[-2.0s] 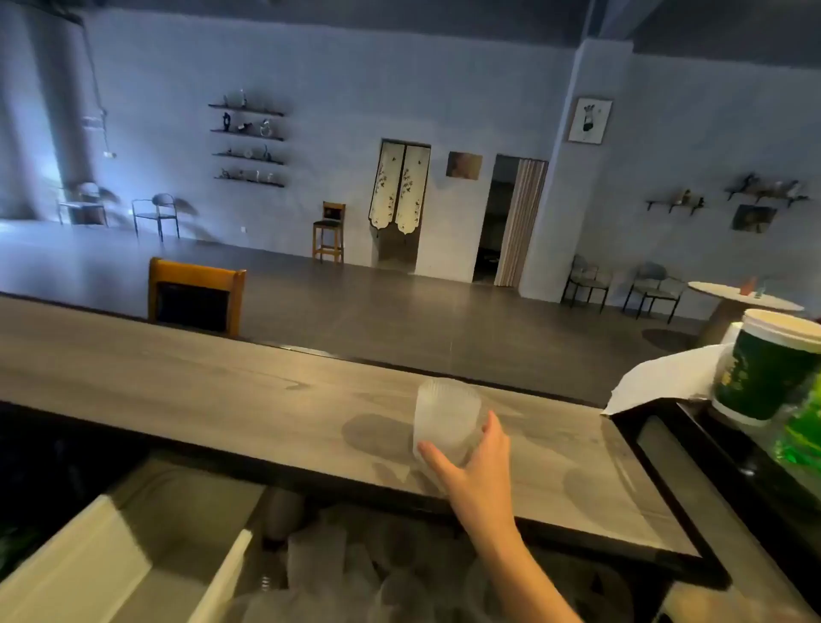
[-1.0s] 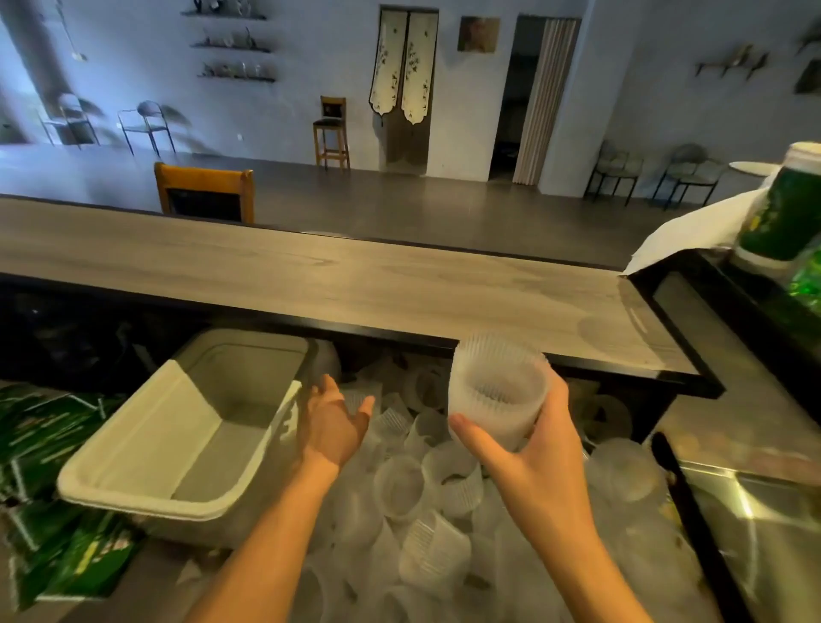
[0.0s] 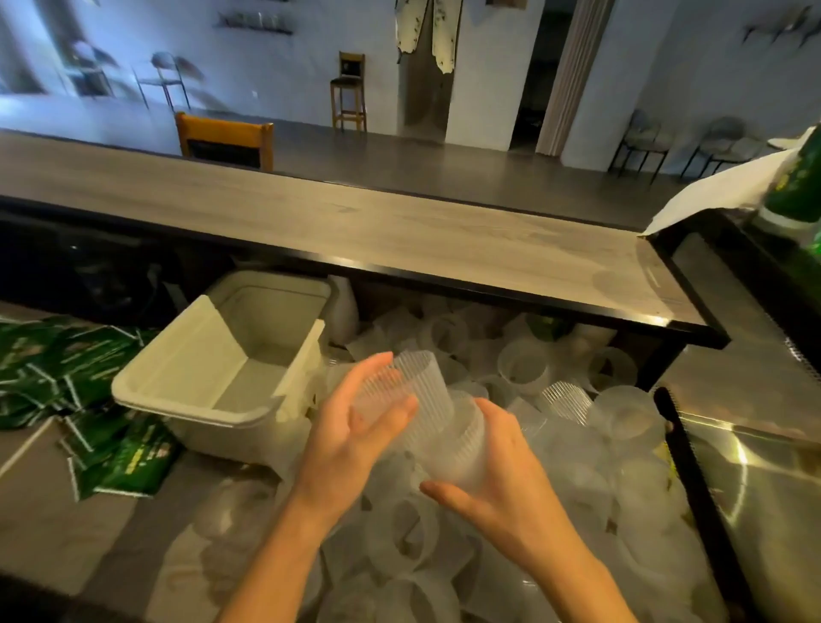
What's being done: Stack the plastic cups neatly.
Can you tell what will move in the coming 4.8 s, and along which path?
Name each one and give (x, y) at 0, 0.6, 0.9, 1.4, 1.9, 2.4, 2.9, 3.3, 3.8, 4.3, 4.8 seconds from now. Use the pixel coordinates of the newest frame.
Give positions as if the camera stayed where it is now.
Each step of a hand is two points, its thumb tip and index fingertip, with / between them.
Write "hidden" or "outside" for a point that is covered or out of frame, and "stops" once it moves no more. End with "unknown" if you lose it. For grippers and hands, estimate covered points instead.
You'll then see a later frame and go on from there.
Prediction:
stack of ribbed translucent plastic cups: (453, 441) (446, 491) (441, 496) (420, 511) (386, 533) (355, 553) (419, 509) (418, 507) (395, 514) (440, 529) (542, 564)
ribbed translucent plastic cup: hidden hidden (279, 563) (267, 554) (266, 559) (313, 557) hidden hidden hidden hidden hidden
ribbed translucent plastic cup: hidden hidden (300, 497) (300, 497) (300, 497) (300, 497) (300, 497) (298, 474) (309, 495) hidden hidden
ribbed translucent plastic cup: (417, 601) (417, 601) (417, 601) (417, 601) (417, 601) (417, 601) (417, 601) (417, 601) (417, 601) (417, 601) outside
left hand: (416, 409)/(398, 356) (362, 512)/(329, 457) (319, 555)/(236, 538) (296, 560)/(234, 529) (288, 563)/(257, 507) (312, 534)/(318, 452) (305, 461)/(267, 462) (333, 465)/(276, 444) (322, 491)/(317, 438) (419, 559)/(399, 459) outside/(417, 560)
right hand: (420, 494)/(457, 409) (422, 556)/(456, 453) (415, 557)/(456, 456) (395, 580)/(435, 464) (372, 609)/(397, 485) (351, 615)/(351, 496) (401, 569)/(434, 467) (396, 569)/(431, 467) (375, 573)/(399, 469) (419, 603)/(440, 474) outside/(561, 531)

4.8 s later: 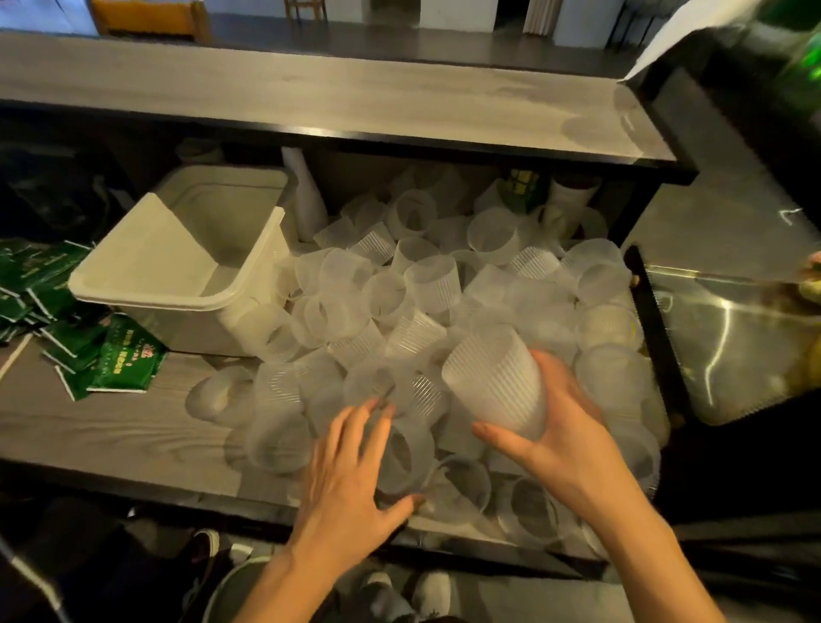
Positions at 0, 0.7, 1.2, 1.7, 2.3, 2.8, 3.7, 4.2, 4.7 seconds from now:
stack of ribbed translucent plastic cups: (495, 382) (467, 430) (428, 406) (439, 393) (422, 467) (383, 576) (339, 571) (334, 564) (341, 572)
ribbed translucent plastic cup: (402, 456) (391, 402) hidden hidden hidden hidden hidden hidden hidden
ribbed translucent plastic cup: (377, 389) hidden hidden (373, 390) (353, 439) (329, 542) hidden hidden hidden
ribbed translucent plastic cup: hidden hidden hidden hidden hidden (232, 505) (232, 505) (246, 402) (193, 558)
left hand: (425, 497)/(390, 406) (373, 404)/(376, 348) (334, 400)/(353, 327) (392, 419)/(372, 349) (321, 451)/(340, 386) (291, 571)/(327, 484) (236, 429)/(210, 394) (268, 349)/(281, 306) (227, 434)/(240, 379)
right hand: (474, 433)/(512, 352) (450, 488)/(479, 395) (412, 468)/(448, 363) (425, 447)/(453, 357) (412, 522)/(445, 442) (359, 614)/(394, 539) (314, 617)/(358, 533) (309, 606)/(352, 532) (311, 611)/(358, 546)

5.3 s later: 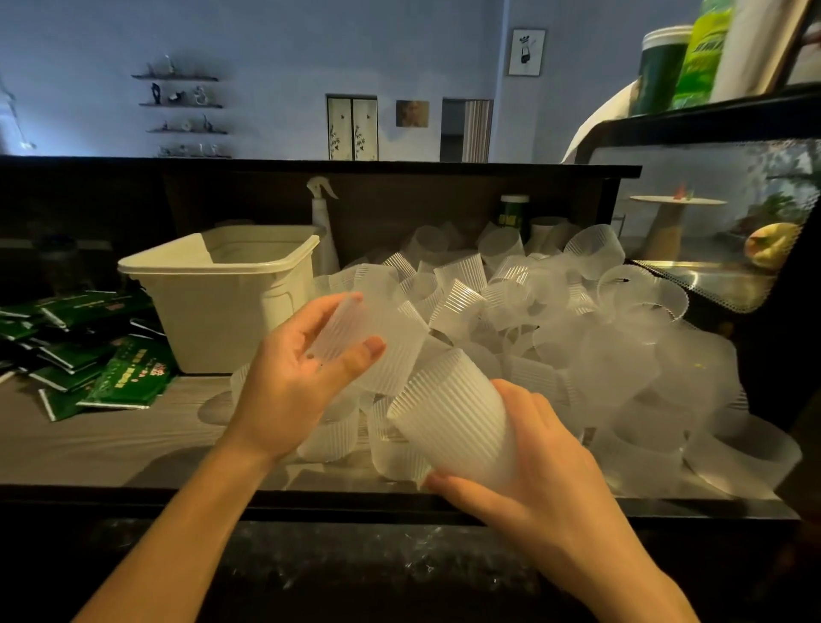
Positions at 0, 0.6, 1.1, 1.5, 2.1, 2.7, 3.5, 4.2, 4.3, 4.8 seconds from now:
stack of ribbed translucent plastic cups: (458, 421) (443, 462) (549, 436) (569, 433) (565, 428) (614, 442) (747, 493) (759, 523) (766, 524) outside
ribbed translucent plastic cup: (372, 343) (411, 437) hidden hidden hidden hidden hidden hidden hidden hidden
ribbed translucent plastic cup: (457, 310) (457, 310) (457, 310) (461, 308) (487, 310) hidden hidden hidden hidden hidden
ribbed translucent plastic cup: hidden hidden hidden hidden hidden hidden (583, 338) (722, 471) (726, 476) hidden
ribbed translucent plastic cup: hidden hidden hidden hidden hidden hidden hidden (788, 385) (788, 385) (714, 359)
left hand: (379, 344)/(369, 295) (441, 392)/(440, 305) (463, 329)/(474, 259) (461, 324)/(467, 268) (484, 272)/(480, 261) (588, 331)/(597, 328) (642, 339)/(581, 284) (768, 522)/(710, 412) (761, 495)/(710, 419) (762, 379)/(664, 364)
right hand: (430, 495)/(469, 389) (424, 546)/(447, 404) (525, 503)/(565, 397) (539, 487)/(583, 403) (539, 481)/(584, 403) (585, 514)/(640, 422) (705, 542)/(788, 474) (728, 617)/(767, 503) (741, 614)/(776, 503) outside

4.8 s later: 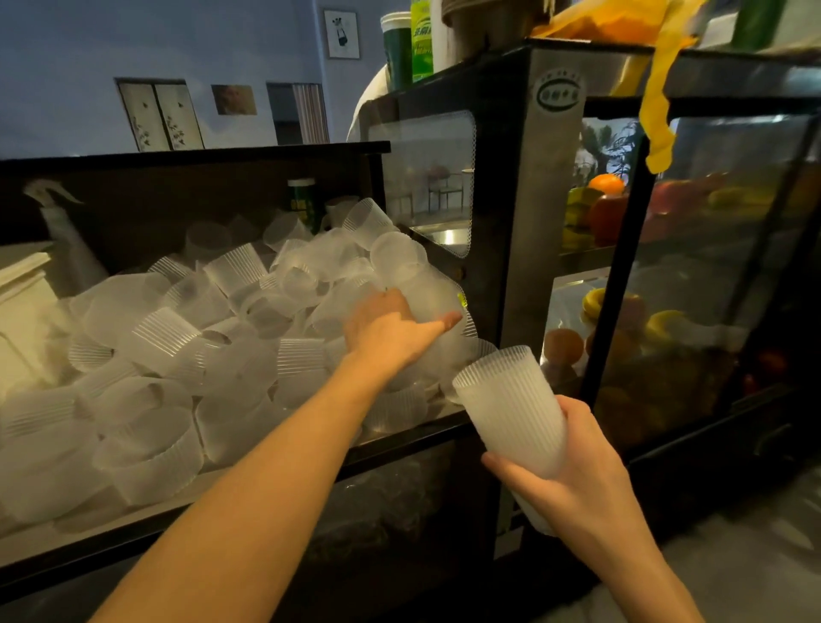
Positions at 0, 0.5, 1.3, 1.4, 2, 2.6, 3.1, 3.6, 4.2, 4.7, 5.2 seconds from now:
stack of ribbed translucent plastic cups: (512, 417) (506, 406) (433, 416) (424, 428) (464, 430) (480, 428) (443, 431) (413, 428) (438, 426) (462, 418) (400, 412)
ribbed translucent plastic cup: (427, 301) (402, 307) (372, 382) (389, 407) hidden hidden hidden hidden hidden hidden hidden
ribbed translucent plastic cup: hidden hidden hidden hidden (369, 385) (370, 371) (319, 363) (315, 391) hidden hidden hidden
ribbed translucent plastic cup: hidden hidden hidden hidden (340, 313) (340, 313) (340, 313) (340, 313) (347, 313) (351, 313) (335, 329)
left hand: (460, 308)/(408, 313) (421, 311)/(386, 276) (376, 337)/(400, 306) (408, 363)/(418, 317) (388, 404)/(353, 371) (394, 382)/(356, 336) (335, 356)/(308, 310) (344, 388)/(320, 331) (370, 346)/(356, 302) (391, 371)/(366, 312) (329, 330)/(323, 305)
right hand: (480, 466)/(536, 403) (480, 451)/(532, 391) (422, 483)/(452, 390) (415, 497)/(439, 397) (443, 487)/(488, 401) (458, 484)/(501, 407) (428, 490)/(468, 411) (403, 492)/(433, 401) (428, 492)/(464, 408) (448, 480)/(491, 402) (379, 465)/(421, 386)

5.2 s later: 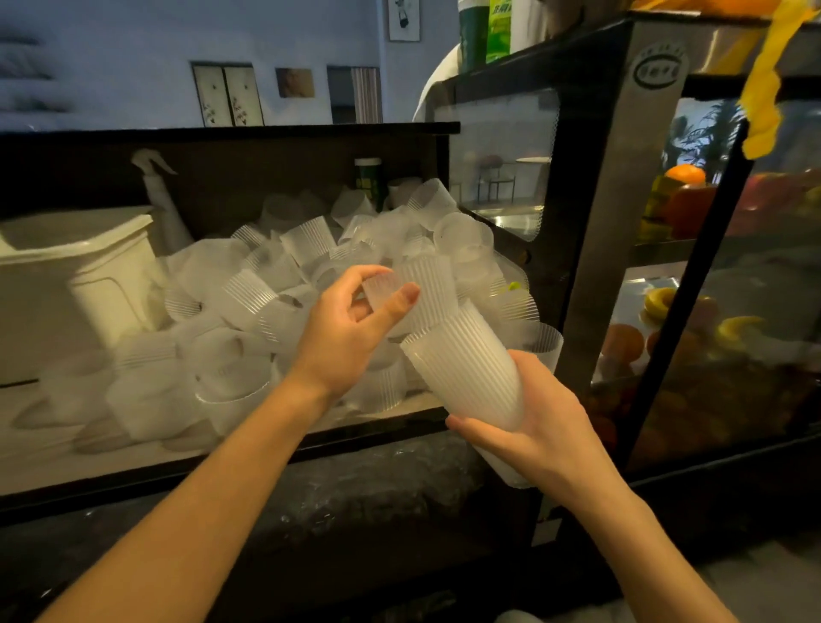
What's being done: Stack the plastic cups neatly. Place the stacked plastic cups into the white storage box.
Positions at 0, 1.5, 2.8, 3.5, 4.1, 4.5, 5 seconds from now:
stack of ribbed translucent plastic cups: (470, 379) (377, 392) (258, 396) (193, 395) (58, 295) outside (16, 206)
ribbed translucent plastic cup: (236, 393) (212, 387) (182, 329) hidden hidden hidden hidden
ribbed translucent plastic cup: (153, 401) (153, 401) (163, 394) (71, 349) outside hidden hidden
left hand: (413, 294)/(403, 273) (237, 376)/(184, 321) (199, 391)/(91, 360) (32, 346)/(59, 318) outside outside outside
right hand: (449, 424)/(489, 357) (359, 449)/(397, 372) (228, 450)/(288, 386) (161, 452)/(224, 379) (48, 344)/(108, 270) outside (23, 234)/(44, 211)

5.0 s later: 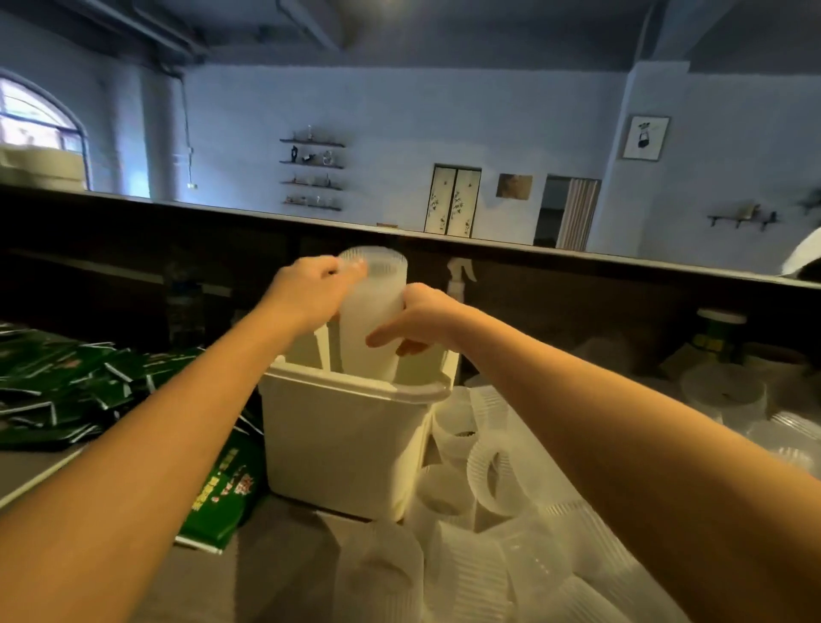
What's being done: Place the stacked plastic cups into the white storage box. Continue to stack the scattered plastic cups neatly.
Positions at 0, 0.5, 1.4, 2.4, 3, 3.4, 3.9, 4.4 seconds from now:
stack of ribbed translucent plastic cups: (372, 312) (366, 338) (372, 338) stops
ribbed translucent plastic cup: (378, 574) (378, 574) (378, 574) (377, 575) outside outside hidden hidden
ribbed translucent plastic cup: (466, 573) (466, 573) (466, 573) (466, 595) (485, 621) outside outside outside
left hand: (367, 258)/(362, 278) (357, 305)/(352, 304) (370, 290)/(371, 285) (407, 575)/(343, 511) (422, 612)/(371, 551) outside/(545, 569) outside outside/(636, 595)
right hand: (365, 342)/(381, 314) (357, 341)/(372, 329) (395, 299)/(410, 297) (429, 619)/(440, 520) outside/(457, 505) outside outside outside

